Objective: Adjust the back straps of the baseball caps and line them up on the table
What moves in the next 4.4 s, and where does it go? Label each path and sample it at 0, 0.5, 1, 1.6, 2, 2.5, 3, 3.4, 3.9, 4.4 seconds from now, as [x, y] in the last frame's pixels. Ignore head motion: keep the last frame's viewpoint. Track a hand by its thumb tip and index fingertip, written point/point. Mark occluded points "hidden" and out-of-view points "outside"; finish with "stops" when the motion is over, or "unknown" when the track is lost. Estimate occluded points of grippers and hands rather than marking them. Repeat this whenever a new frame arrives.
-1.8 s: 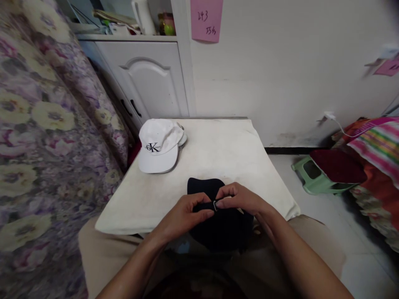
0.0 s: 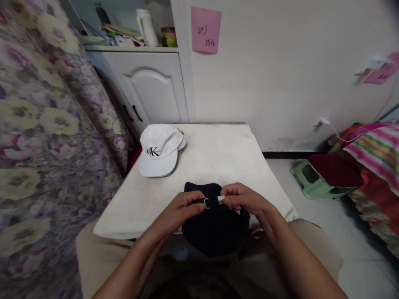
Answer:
navy baseball cap: [214, 226] [213, 232] [214, 234] [218, 221] [213, 205] [203, 191] [207, 199] [202, 219] [198, 224] [200, 215]
left hand: [207, 206]/[206, 210] [210, 213]/[214, 218] [192, 199]/[199, 202] [184, 196]/[186, 188] [185, 179]/[185, 177] [183, 162]/[189, 161] [188, 175]/[195, 174] [191, 197]/[190, 183] [183, 198]/[183, 197] [186, 194]/[185, 197]
right hand: [222, 202]/[224, 204] [230, 194]/[227, 199] [248, 191]/[237, 194] [241, 186]/[233, 179] [245, 179]/[234, 177] [233, 195]/[227, 190] [231, 193]/[227, 187] [231, 224]/[223, 215] [222, 250]/[217, 233] [225, 250]/[220, 234]

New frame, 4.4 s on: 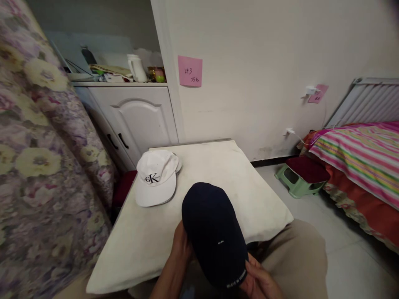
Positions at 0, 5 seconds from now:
navy baseball cap: [213, 234] [232, 156]
left hand: [194, 215]/[194, 219] [219, 286]/[225, 281]
right hand: [245, 264]/[236, 249] [247, 189]/[246, 188]

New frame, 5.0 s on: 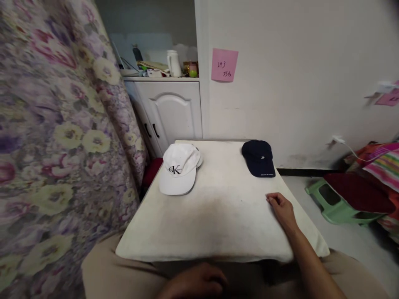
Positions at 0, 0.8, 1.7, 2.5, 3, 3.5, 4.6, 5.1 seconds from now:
white CK baseball cap: [179, 169] [179, 169] [178, 169] [177, 155] [203, 165] [210, 190] [246, 244] [242, 262]
left hand: [226, 292]/[233, 290] [171, 204]/[167, 195] [171, 205]/[166, 195] [170, 204]/[166, 195] [171, 203]/[171, 199] [185, 189]/[193, 187] [206, 218]/[207, 220] [203, 236]/[205, 238]
right hand: [270, 198]/[268, 197] [217, 187]/[217, 187] [190, 183]/[194, 185] [189, 169]/[194, 170] [221, 184]/[222, 184] [233, 210]/[234, 212] unknown

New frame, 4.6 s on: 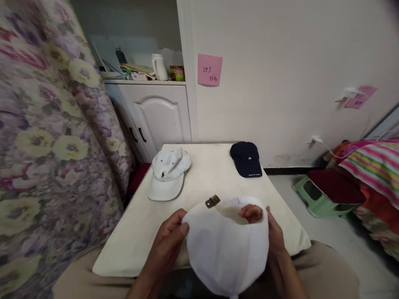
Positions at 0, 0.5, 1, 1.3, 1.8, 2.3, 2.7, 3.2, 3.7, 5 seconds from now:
white CK baseball cap: [228, 248] [222, 266] [226, 293] [225, 296] [217, 294] [215, 294] [212, 294] [209, 297] [214, 296] [216, 298]
left hand: [189, 224]/[190, 226] [184, 244]/[188, 246] [203, 249]/[199, 256] [205, 253]/[204, 257] [209, 255]/[202, 257] [210, 252]/[204, 258] [210, 252]/[205, 258] [210, 258]/[205, 259] [198, 255]/[201, 261] [193, 252]/[196, 244]

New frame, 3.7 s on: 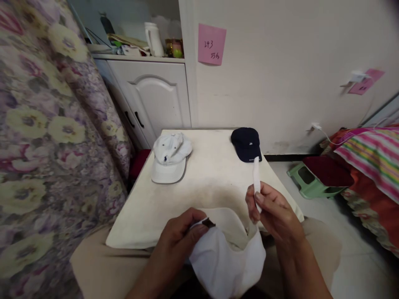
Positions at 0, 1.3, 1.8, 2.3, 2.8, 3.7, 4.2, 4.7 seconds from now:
left hand: [208, 225]/[210, 230] [203, 223]/[204, 217] [207, 225]/[206, 218] [208, 229]/[204, 229] [202, 227]/[198, 230] [204, 227]/[201, 229] [206, 228]/[204, 230] [206, 226]/[205, 230]
right hand: [255, 193]/[248, 196] [221, 212]/[225, 221] [212, 221]/[217, 222] [212, 222]/[216, 223] [215, 220]/[220, 225] [215, 224]/[220, 229] stops

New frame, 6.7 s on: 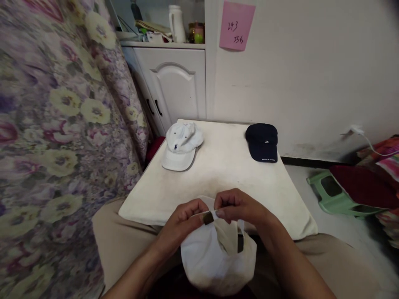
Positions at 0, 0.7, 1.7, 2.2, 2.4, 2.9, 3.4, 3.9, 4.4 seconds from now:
white CK baseball cap: [218, 252] [226, 256] [223, 254] [220, 255] [221, 255] stops
left hand: [210, 214]/[206, 221] [217, 217]/[210, 222] [215, 215]/[208, 221] [218, 221]/[207, 227] [212, 212]/[207, 229] [219, 225]/[213, 230] [217, 223]/[206, 230] [219, 223]/[208, 233] [218, 222]/[210, 232]
right hand: [216, 216]/[219, 217] [222, 221]/[222, 219] [221, 208]/[217, 207] [218, 218]/[222, 219] [220, 216]/[223, 219] [220, 217]/[224, 219] [222, 214]/[226, 220] [221, 217]/[226, 219] [215, 223]/[218, 221]

